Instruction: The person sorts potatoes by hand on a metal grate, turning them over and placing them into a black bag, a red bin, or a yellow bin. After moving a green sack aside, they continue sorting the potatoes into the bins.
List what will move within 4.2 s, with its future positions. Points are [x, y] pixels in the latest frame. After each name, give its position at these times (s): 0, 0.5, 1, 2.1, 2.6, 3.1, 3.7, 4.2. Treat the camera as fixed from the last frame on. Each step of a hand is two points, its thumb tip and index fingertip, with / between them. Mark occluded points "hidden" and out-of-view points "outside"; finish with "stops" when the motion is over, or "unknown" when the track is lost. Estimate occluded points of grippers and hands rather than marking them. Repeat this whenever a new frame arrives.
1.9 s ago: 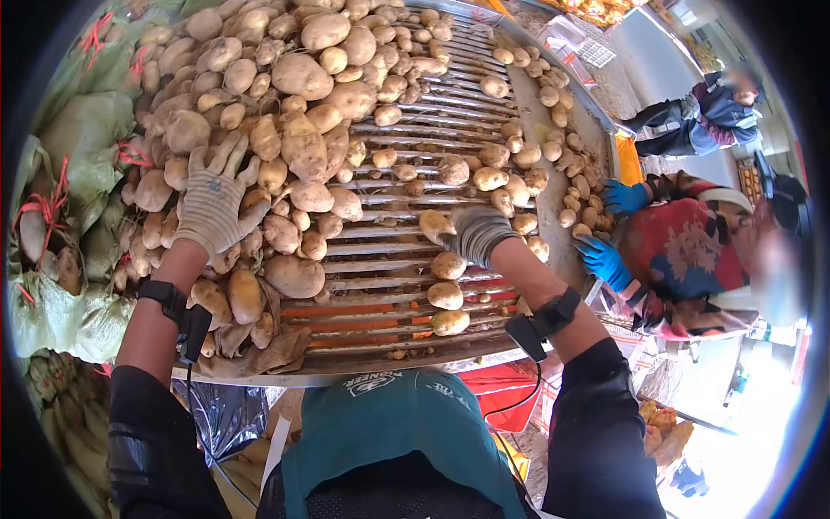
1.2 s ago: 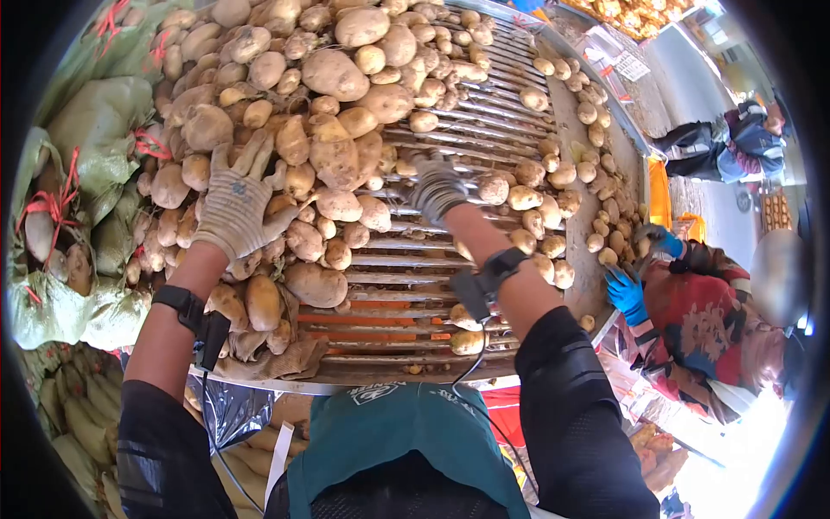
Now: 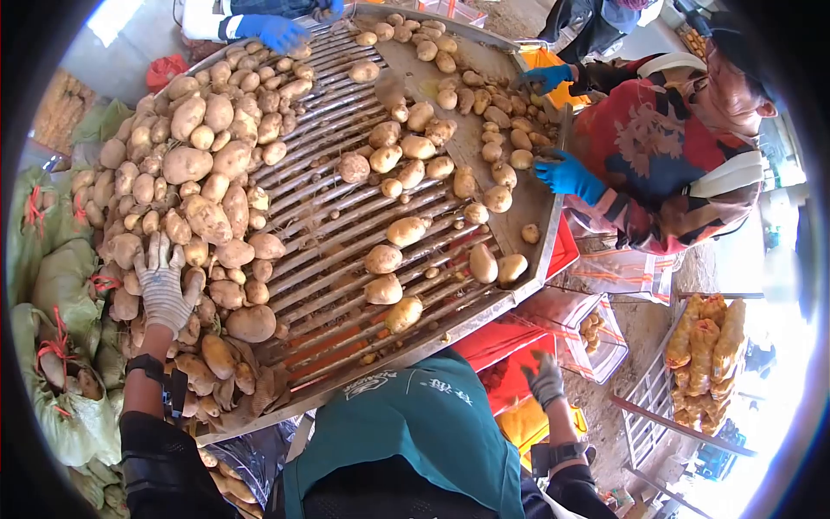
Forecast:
greenish-yellow potato: [403, 314] [403, 314] [403, 314] [403, 314] [403, 314] [403, 314] [425, 287] [531, 377]
right hand: [525, 366]/[533, 358] [388, 289]/[376, 255] [315, 232]/[304, 201] [472, 177]/[467, 155] [470, 99]/[469, 81] [478, 96]/[480, 93] [389, 312]/[381, 286] [566, 364]/[549, 357]

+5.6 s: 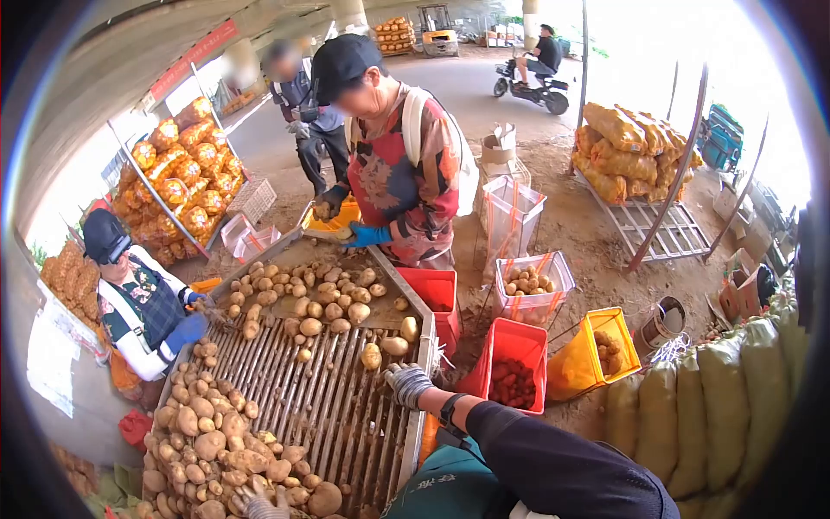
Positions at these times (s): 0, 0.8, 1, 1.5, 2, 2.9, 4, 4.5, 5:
large round pinkish potato: hidden hidden hidden hidden hidden hidden hidden [276, 497] [301, 418]
large oval potato: [324, 500] [324, 500] [324, 500] [324, 500] [324, 500] [333, 476] [350, 401] stops
left hand: [278, 492]/[251, 482] [260, 458]/[227, 455] [296, 425]/[261, 413] [335, 489]/[300, 472] outside [356, 440]/[314, 423] outside [322, 497]/[287, 488] [330, 431]/[293, 424]

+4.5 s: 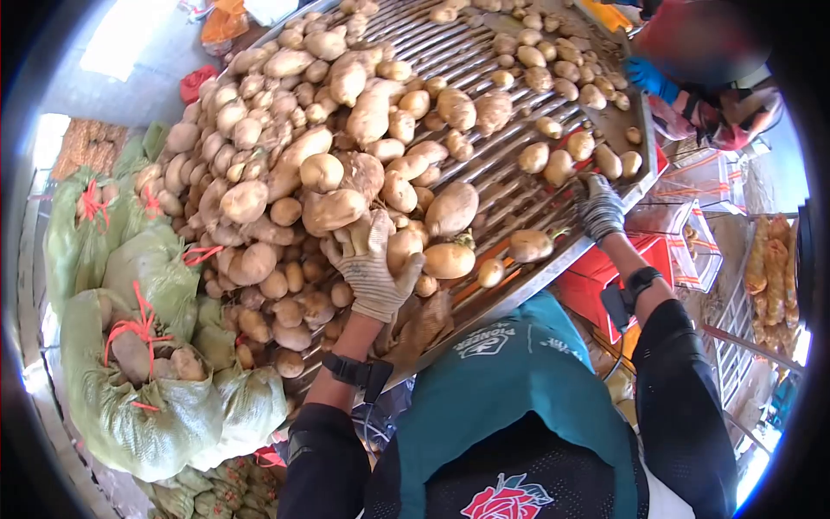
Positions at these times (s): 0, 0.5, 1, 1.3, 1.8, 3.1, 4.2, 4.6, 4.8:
large potato with leafy sprouts: [449, 261] [449, 261] [449, 261] [449, 261] [481, 230] [529, 204] [605, 247] [611, 255] [595, 271]
large round pinkish potato: [337, 210] [455, 137] [473, 142] stops
left hand: [418, 256]/[379, 214] [507, 184]/[466, 139] [409, 273]/[381, 246] [389, 270]/[364, 247] [385, 266]/[361, 247] [397, 267]/[375, 254] [416, 276]/[397, 246] [601, 295]/[627, 226] [580, 305]/[614, 228]
right hand: [578, 183]/[583, 177] [578, 187]/[581, 178] [573, 194]/[577, 183] [579, 196]/[573, 187] [502, 233]/[478, 204] [523, 249]/[510, 190] [628, 215]/[582, 211] [622, 218]/[589, 221] [620, 221]/[577, 246]

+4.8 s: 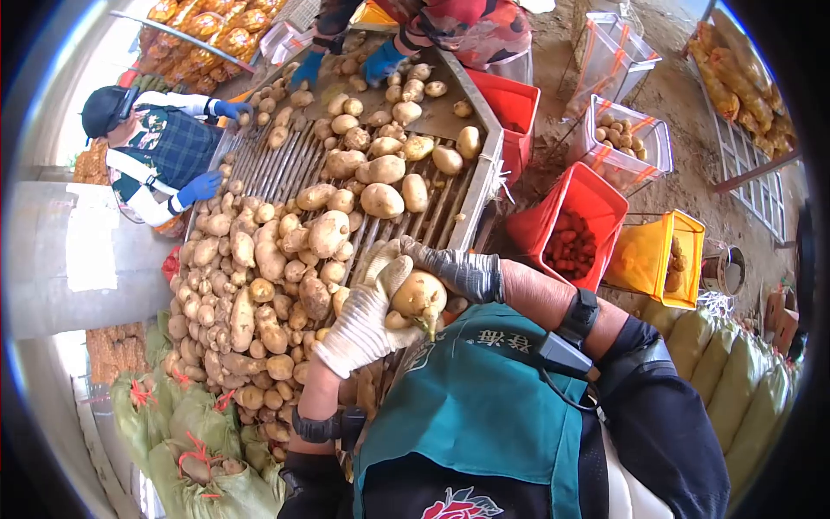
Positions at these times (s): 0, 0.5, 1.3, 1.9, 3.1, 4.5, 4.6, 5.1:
large potato with leafy sprouts: [419, 296] [350, 327] [370, 334] [540, 264] hidden hidden hidden hidden
large round pinkish potato: [329, 232] [329, 232] [329, 232] [329, 232] [323, 241] [413, 298] [409, 305] [378, 290]
left hand: [422, 331]/[404, 254] [378, 345]/[319, 293] [387, 365]/[346, 294] [517, 325]/[531, 247] [362, 422]/[331, 418] [395, 271]/[386, 255] [385, 275]/[376, 255] [336, 259]/[370, 249]
right hand: [406, 243]/[392, 286] [350, 311]/[341, 285] [447, 229]/[444, 236] [584, 237]/[542, 227] [331, 245]/[304, 232] [393, 256]/[397, 265] [385, 254]/[395, 265] [398, 239]/[382, 243]

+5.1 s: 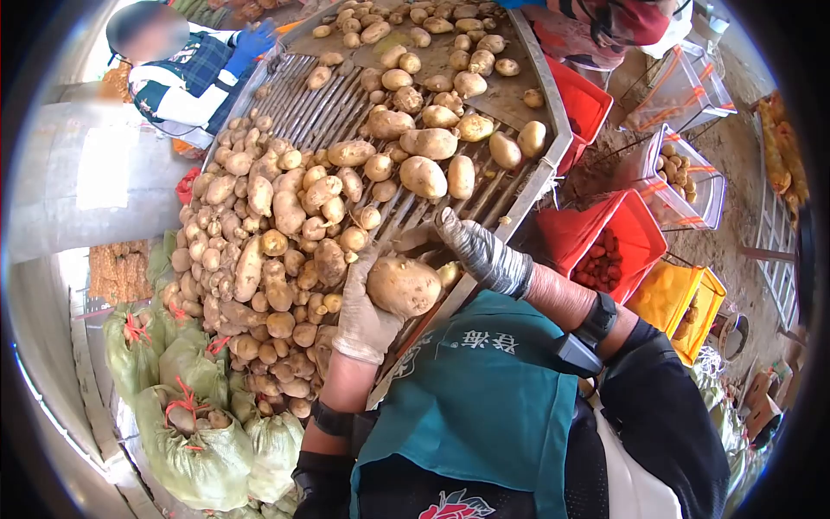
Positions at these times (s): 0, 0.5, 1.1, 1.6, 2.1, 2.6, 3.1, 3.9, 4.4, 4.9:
large round pinkish potato: [403, 285] [546, 268] hidden hidden hidden hidden hidden hidden hidden hidden
large oval potato: [423, 176] [423, 176] [423, 176] [422, 174] [465, 227] [482, 283] [645, 295] hidden hidden hidden
large oblong potato: [428, 143] [428, 143] [428, 143] [428, 143] [428, 143] [428, 143] [428, 143] [424, 137] [461, 175] [674, 338]
left hand: [366, 248]/[404, 240] [394, 279]/[391, 255] [372, 320]/[358, 300] [377, 317]/[357, 297] [380, 320]/[359, 298] [383, 310]/[372, 282] [358, 296]/[337, 269] [354, 317]/[334, 301] stops
right hand: [436, 233]/[417, 231] [568, 253]/[541, 237] [678, 266]/[673, 262] [414, 194]/[398, 162] [499, 196]/[444, 211] [503, 238]/[438, 288] [673, 293]/[651, 280] [429, 157]/[407, 128] [489, 147]/[443, 157] [687, 331]/[676, 324]

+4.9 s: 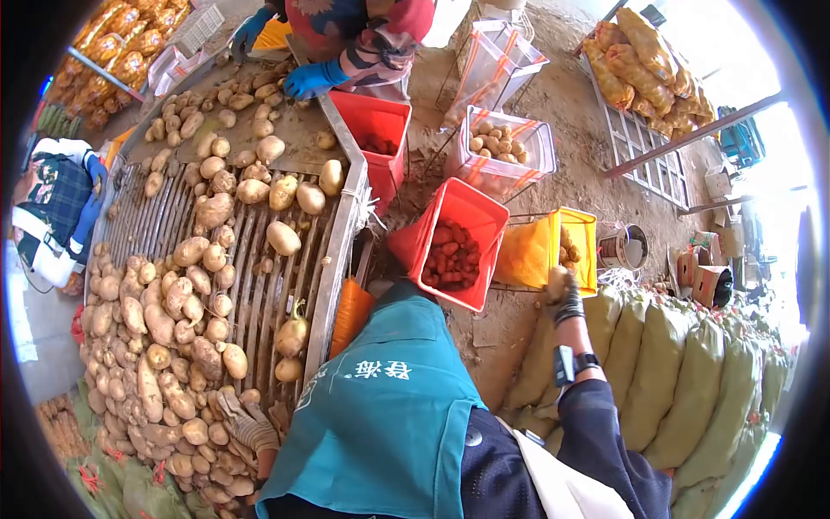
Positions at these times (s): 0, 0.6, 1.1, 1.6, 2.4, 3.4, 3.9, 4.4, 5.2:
blemished yellow potato: [283, 192] [283, 192] [275, 174] [458, 249] hidden hidden hidden hidden hidden
potato with long green sprout: [292, 335] [292, 335] [292, 335] [292, 335] [292, 335] [266, 328] [493, 257] hidden hidden
right hand: [567, 269]/[554, 269] [363, 193]/[355, 171] [270, 177]/[264, 168] [446, 214]/[447, 212] [304, 317]/[301, 310] [263, 317]/[258, 316] [502, 243]/[491, 242] [506, 218]/[507, 203] [209, 223]/[192, 208]

